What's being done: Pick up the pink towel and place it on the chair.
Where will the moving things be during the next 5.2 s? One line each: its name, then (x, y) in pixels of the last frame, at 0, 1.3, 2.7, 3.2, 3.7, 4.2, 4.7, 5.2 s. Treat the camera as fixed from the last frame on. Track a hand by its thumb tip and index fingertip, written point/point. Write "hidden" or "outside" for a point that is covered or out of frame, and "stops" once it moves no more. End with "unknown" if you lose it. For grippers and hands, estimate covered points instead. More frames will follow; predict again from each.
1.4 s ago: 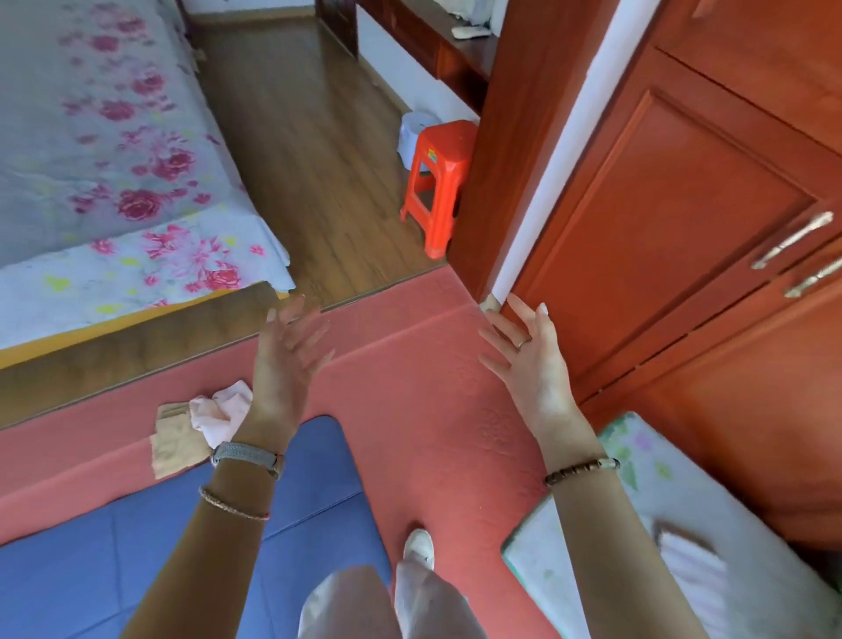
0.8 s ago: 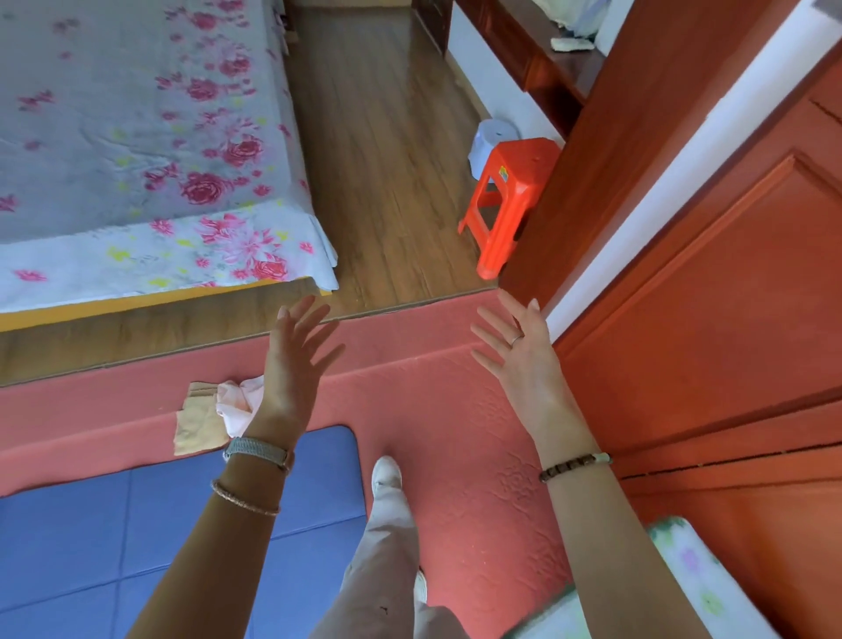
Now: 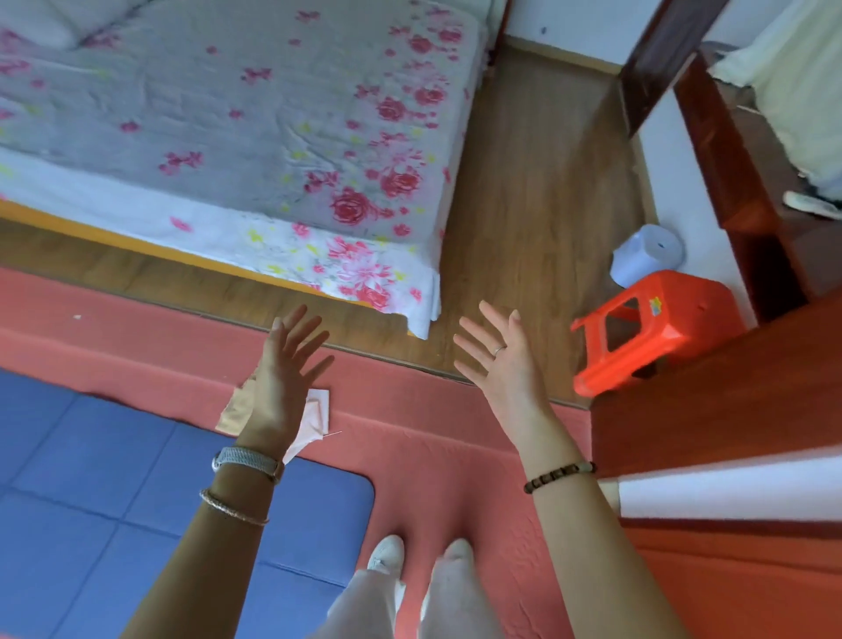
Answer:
pink towel: (311, 422) (311, 422) (311, 422) (311, 422) (295, 409) (294, 413) (295, 418) (267, 411)
left hand: (279, 323)/(309, 307) (153, 356)/(161, 343) (277, 418)/(254, 423) (280, 425)/(262, 442) (284, 422)/(279, 433) (284, 423)/(275, 429) (281, 422)/(281, 427) (253, 416)/(256, 422)
right hand: (513, 310)/(477, 301) (262, 221)/(243, 234) (273, 359)/(273, 365) (281, 376)/(280, 373) (281, 390)/(284, 393) (288, 405)/(283, 399) (290, 410)/(286, 413) (267, 400)/(265, 401)

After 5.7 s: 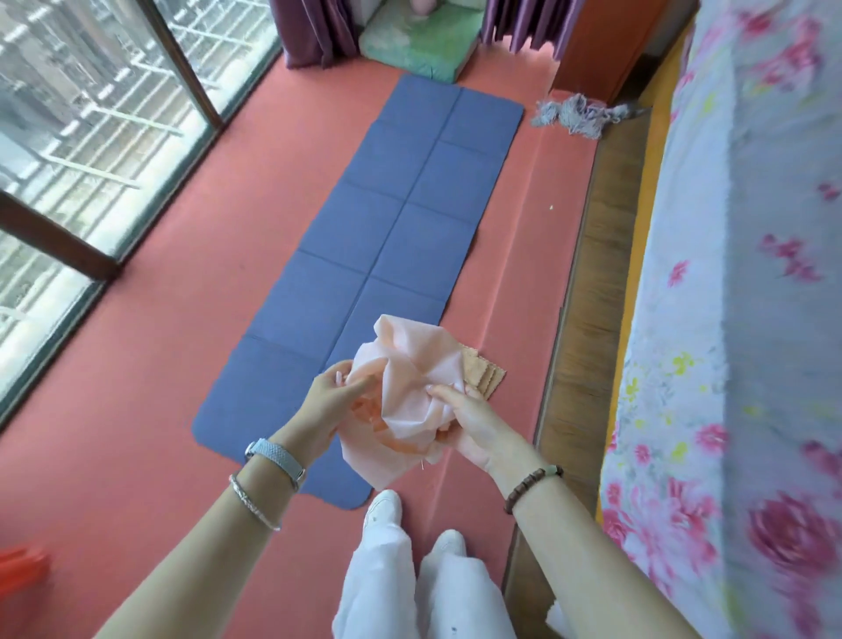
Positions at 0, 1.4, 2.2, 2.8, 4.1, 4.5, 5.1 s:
pink towel: (401, 393) outside outside outside outside outside outside
left hand: (382, 375)/(377, 379) outside outside outside outside outside outside
right hand: (422, 390)/(419, 387) outside outside outside outside outside outside

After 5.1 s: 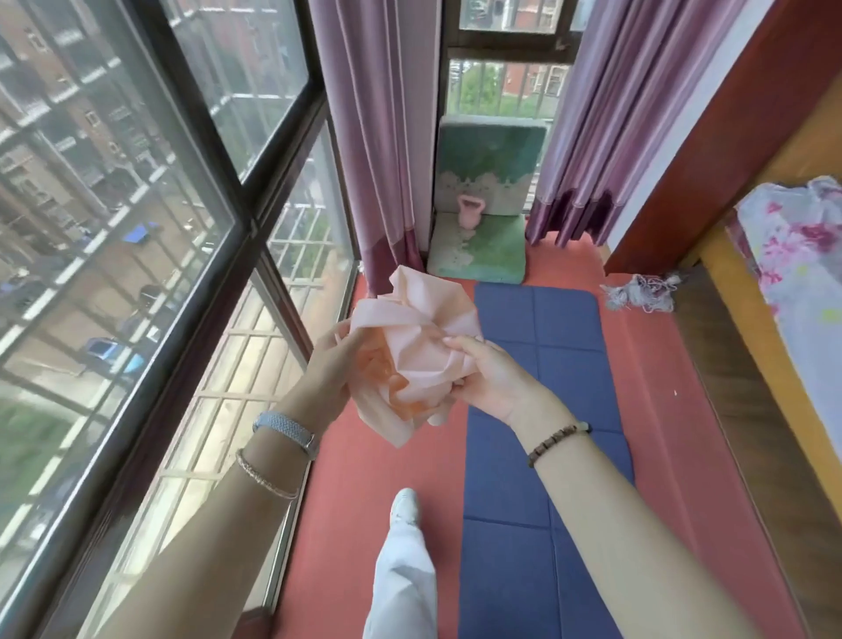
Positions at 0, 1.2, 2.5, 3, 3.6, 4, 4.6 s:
pink towel: (412, 352) (455, 163) (492, 90) (491, 91) (479, 157) (469, 197) (455, 226)
left hand: (380, 329)/(383, 333) (438, 149)/(442, 157) (482, 83)/(484, 83) (483, 82)/(483, 85) (468, 146)/(467, 150) (460, 188)/(460, 190) (445, 220)/(445, 221)
right hand: (436, 346)/(431, 344) (472, 162)/(467, 171) (503, 84)/(501, 100) (502, 95)/(499, 97) (488, 155)/(483, 159) (476, 196)/(473, 201) (461, 225)/(460, 226)

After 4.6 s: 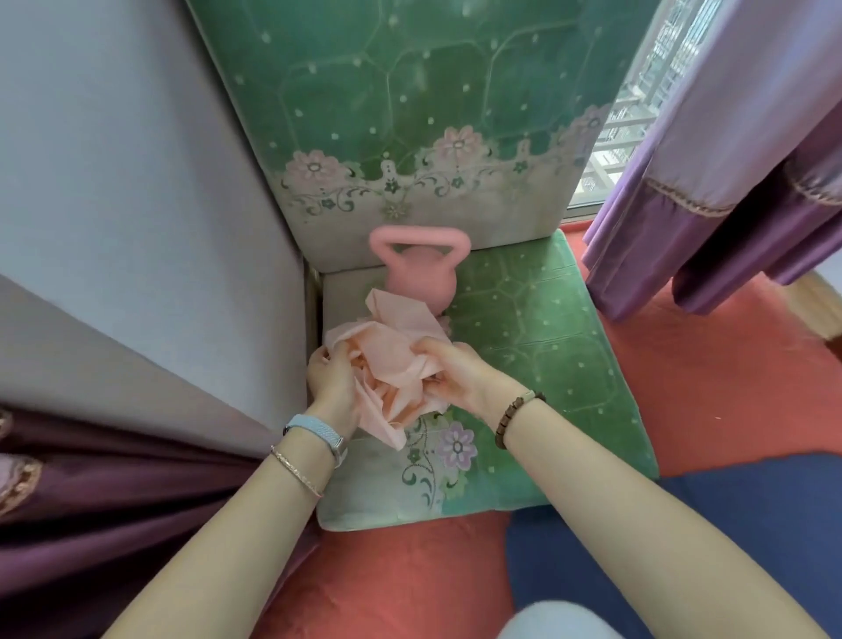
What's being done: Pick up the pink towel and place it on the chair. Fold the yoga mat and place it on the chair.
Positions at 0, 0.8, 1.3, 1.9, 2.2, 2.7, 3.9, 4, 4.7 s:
pink towel: (391, 366) (402, 384) (425, 411) (425, 411) (425, 411) (425, 411) (425, 411) (425, 411) hidden
left hand: (348, 346)/(347, 344) (360, 348)/(346, 351) (309, 297)/(336, 310) unknown
right hand: (411, 353)/(411, 355) (454, 332)/(439, 357) (591, 290)/(528, 313) unknown

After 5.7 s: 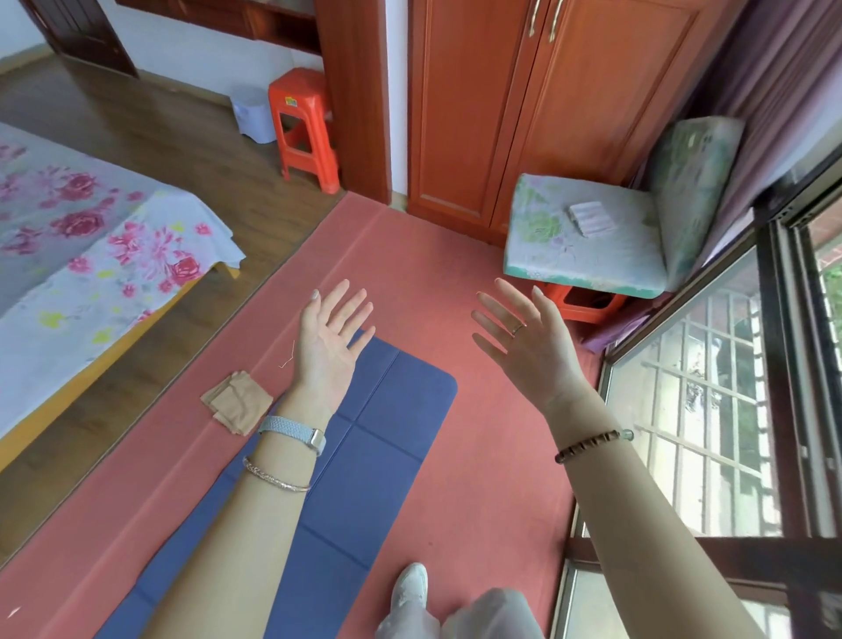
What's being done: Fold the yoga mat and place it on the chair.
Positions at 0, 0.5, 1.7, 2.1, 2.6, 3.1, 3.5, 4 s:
left hand: (324, 290)/(354, 281) (378, 242)/(398, 235) (331, 165)/(341, 161) (299, 160)/(306, 157) (271, 165)/(269, 159) (255, 172)/(245, 174) (210, 180)/(196, 187) (174, 193)/(159, 202)
right hand: (528, 288)/(494, 279) (550, 218)/(519, 217) (436, 105)/(418, 117) (387, 93)/(370, 106) (315, 78)/(303, 94) (258, 86)/(251, 104) (189, 89)/(188, 107) (104, 96)/(107, 116)

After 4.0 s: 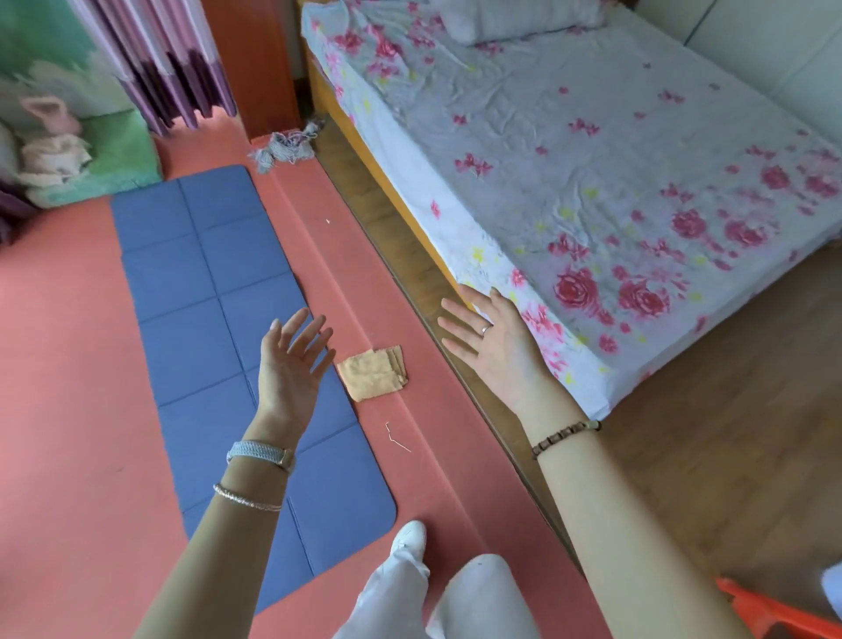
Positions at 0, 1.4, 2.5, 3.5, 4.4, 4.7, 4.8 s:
blue yoga mat: (230, 336) (230, 336) (230, 336) (230, 336) (280, 449) (287, 450) (289, 450)
left hand: (277, 321)/(305, 309) (155, 446)/(158, 429) (235, 508)/(232, 499) (320, 530)/(312, 530) (346, 537)/(343, 547) (336, 531)/(333, 536) (333, 529)/(330, 533)
right hand: (481, 287)/(451, 285) (241, 256)/(232, 277) (268, 416)/(264, 424) (344, 473)/(329, 478) (379, 490)/(355, 503) (376, 502)/(343, 505) (375, 506)/(338, 506)

